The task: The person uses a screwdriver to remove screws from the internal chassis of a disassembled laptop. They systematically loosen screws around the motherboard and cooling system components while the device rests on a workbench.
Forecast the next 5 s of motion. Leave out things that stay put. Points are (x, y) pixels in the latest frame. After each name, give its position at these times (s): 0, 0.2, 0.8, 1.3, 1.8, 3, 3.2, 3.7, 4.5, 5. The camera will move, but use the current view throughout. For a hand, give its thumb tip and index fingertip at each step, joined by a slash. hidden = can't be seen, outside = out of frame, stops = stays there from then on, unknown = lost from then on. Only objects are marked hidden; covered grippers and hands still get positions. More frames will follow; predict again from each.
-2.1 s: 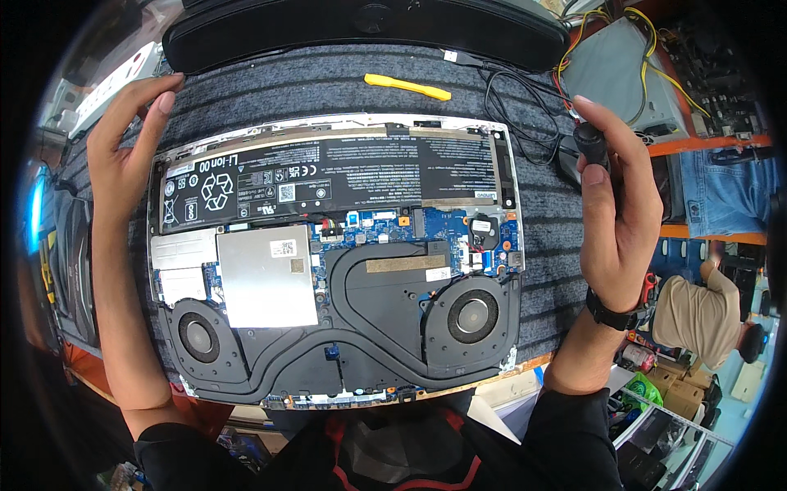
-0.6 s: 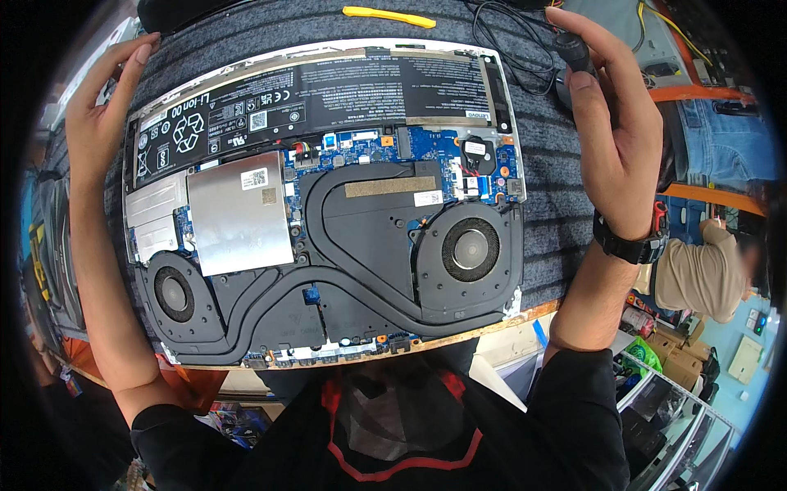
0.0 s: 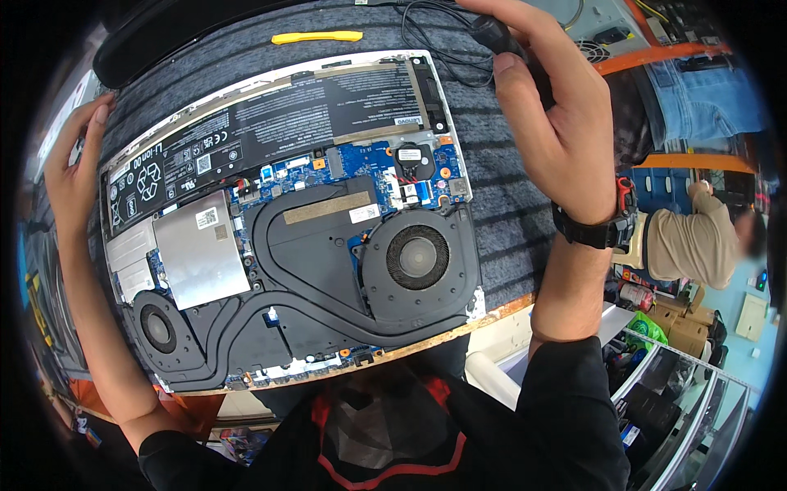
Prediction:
black precision screwdriver: (494, 34) (485, 31) (623, 45) (54, 322) (66, 318) (64, 338) (68, 328) (73, 334) hidden (87, 178)
left hand: (101, 116)/(105, 99) (98, 122)/(102, 103) (110, 86)/(114, 79) (113, 80)/(124, 68) (114, 77)/(127, 65) (113, 80)/(125, 72) (110, 81)/(124, 68) (112, 80)/(126, 64) (111, 128)/(136, 98) (109, 79)/(123, 72)

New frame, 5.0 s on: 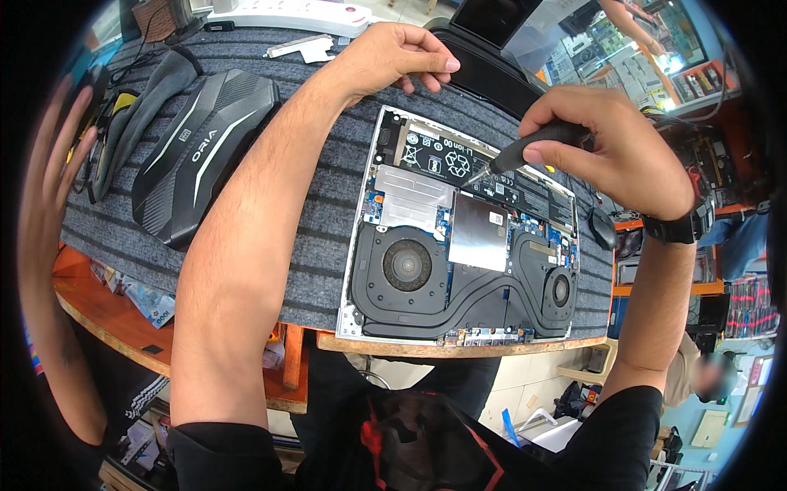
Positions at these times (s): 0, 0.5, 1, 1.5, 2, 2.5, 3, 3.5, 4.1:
black precision screwdriver: (526, 147) (519, 150) (509, 157) (495, 164) (496, 169) (509, 160) (513, 153) (510, 135) (517, 156)
left hand: (457, 66)/(448, 67) (451, 57)/(445, 50) (395, 18)/(392, 20) (358, 38)/(352, 35) (348, 39)/(342, 38) (355, 28)/(342, 32) (409, 20)/(398, 17) (438, 63)/(430, 55) (445, 80)/(440, 75)
right hand: (535, 150)/(541, 130) (521, 153)/(533, 139) (519, 173)/(510, 150) (508, 153)/(496, 134) (489, 133)/(499, 127) (505, 155)/(501, 137) (523, 155)/(506, 132) (512, 157)/(502, 131) (515, 171)/(509, 138)

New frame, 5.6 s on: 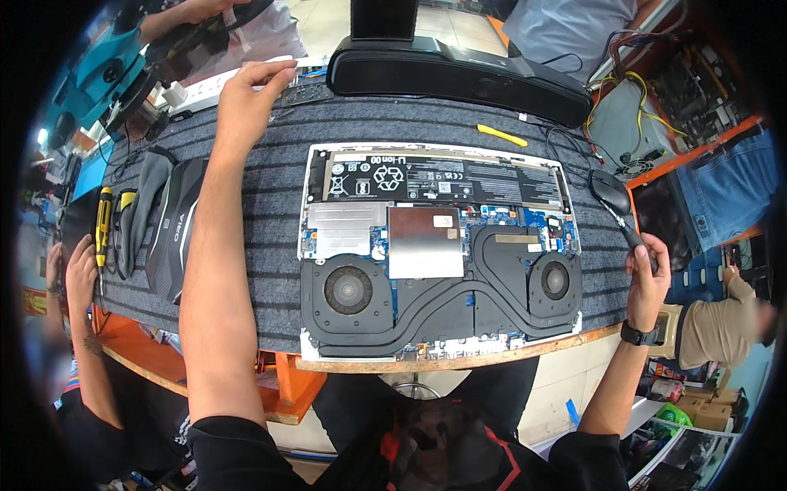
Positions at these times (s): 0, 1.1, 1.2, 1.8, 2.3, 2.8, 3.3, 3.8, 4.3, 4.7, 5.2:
black precision screwdriver: (632, 239) (621, 254) (620, 253) (622, 256) (607, 243) (603, 244) (599, 245) (632, 207) (300, 171) (297, 166) (295, 167)
left hand: (289, 73)/(292, 64) (268, 99)/(267, 83) (273, 100)/(275, 85) (277, 101)/(276, 86) (316, 82)/(312, 67) (327, 74)/(323, 65) (325, 72)/(321, 62) (333, 70)/(327, 64) (327, 67)/(325, 70) stops
right hand: (640, 248)/(641, 234) (627, 262)/(630, 253) (627, 262)/(630, 253) (627, 264)/(630, 253) (612, 253)/(617, 242) (435, 220)/(426, 201) (613, 228)/(616, 201) (637, 225)/(643, 202) (338, 163)/(324, 136) (321, 163)/(317, 135) (316, 162)/(316, 132)

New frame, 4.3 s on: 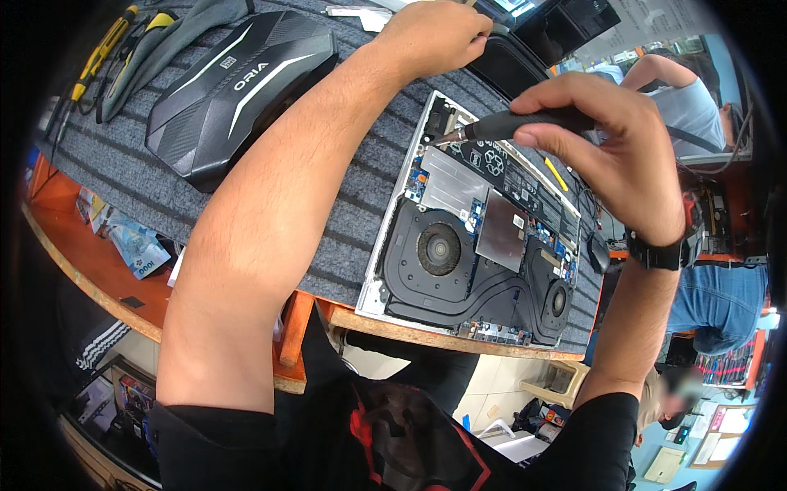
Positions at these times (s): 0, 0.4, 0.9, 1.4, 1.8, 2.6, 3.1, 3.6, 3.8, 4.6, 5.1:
black precision screwdriver: (510, 124) (498, 114) (494, 113) (484, 108) (469, 108) (486, 100) (493, 98) (608, 83) (615, 85) (631, 122) (635, 225)
left hand: (483, 37)/(472, 35) (487, 36)/(477, 36) (489, 34)/(481, 32) (487, 32)/(473, 36) (480, 62)/(482, 45) (480, 69)/(476, 56) (479, 63)/(465, 49) (509, 56)/(504, 63) (520, 60)/(512, 69) (478, 37)/(475, 36) (405, 23)/(396, 18)
right hand: (532, 140)/(531, 111) (511, 126)/(511, 100) (507, 123)/(510, 97) (475, 79)/(514, 95) (468, 93)/(461, 63) (487, 100)/(467, 72) (494, 112)/(475, 85) (615, 101)/(605, 71) (616, 101)/(610, 76) (622, 132)/(625, 111) (629, 237)/(635, 225)

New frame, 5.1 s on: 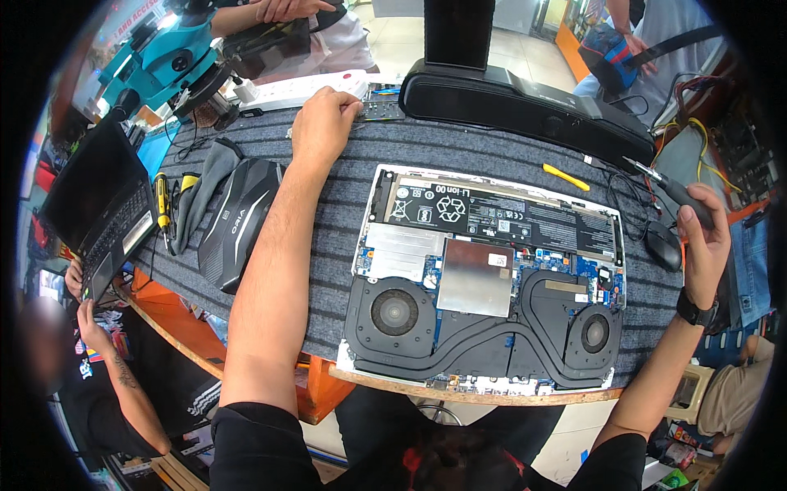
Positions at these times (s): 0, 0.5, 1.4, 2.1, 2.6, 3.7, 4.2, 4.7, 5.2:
black precision screwdriver: (679, 194) (686, 203) (692, 205) (604, 336) stops
ribbed silver SSD cover plate: (402, 253) (402, 253) (402, 253) (402, 253) (402, 253) (402, 253) (402, 253) (394, 256) (385, 255)
left hand: (357, 107)/(351, 104) (352, 97)/(347, 101) (345, 106)/(360, 102) (363, 88)/(365, 78) (367, 86)/(366, 83) stops
right hand: (685, 210)/(688, 191) (688, 219)/(694, 198) (701, 217)/(701, 198) (667, 305)/(678, 292) (426, 281)/(387, 264) (429, 261)/(397, 250) (413, 218)/(390, 210) (390, 240)/(391, 211) (387, 235)/(390, 207)

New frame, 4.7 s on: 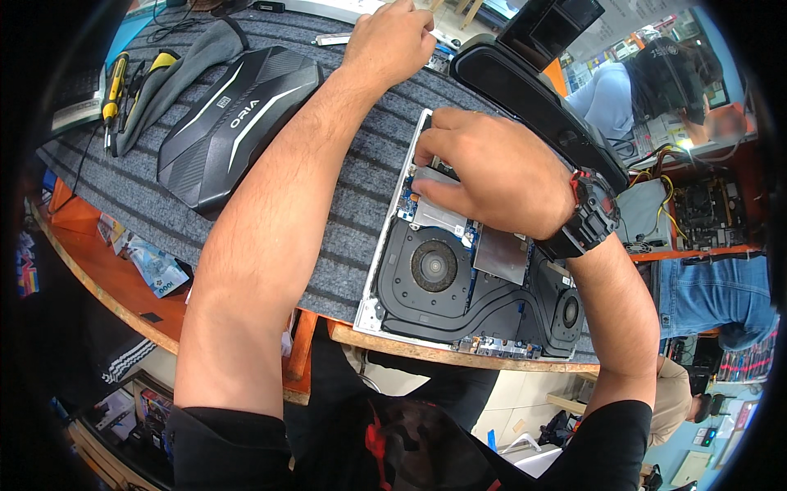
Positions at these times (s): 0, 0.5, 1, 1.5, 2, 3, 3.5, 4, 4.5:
ribbed silver SSD cover plate: (440, 206) (437, 202) (452, 191) (502, 165) (555, 107) (406, 53) (354, 39) stops
left hand: (425, 30)/(423, 32) (427, 30)/(424, 31) (425, 30)/(424, 32) (428, 31)/(424, 33) (442, 35)/(438, 31) (551, 121)/(536, 108) (538, 90)/(518, 79) (504, 53)/(483, 55) (505, 129)/(490, 120)
right hand: (428, 189)/(435, 159) (426, 182)/(436, 155) (437, 170)/(453, 149) (484, 121)/(465, 119) (579, 82)/(552, 65) (454, 55)/(449, 34) (390, 34)/(391, 32) (582, 158)/(578, 133) (627, 292)/(623, 282)

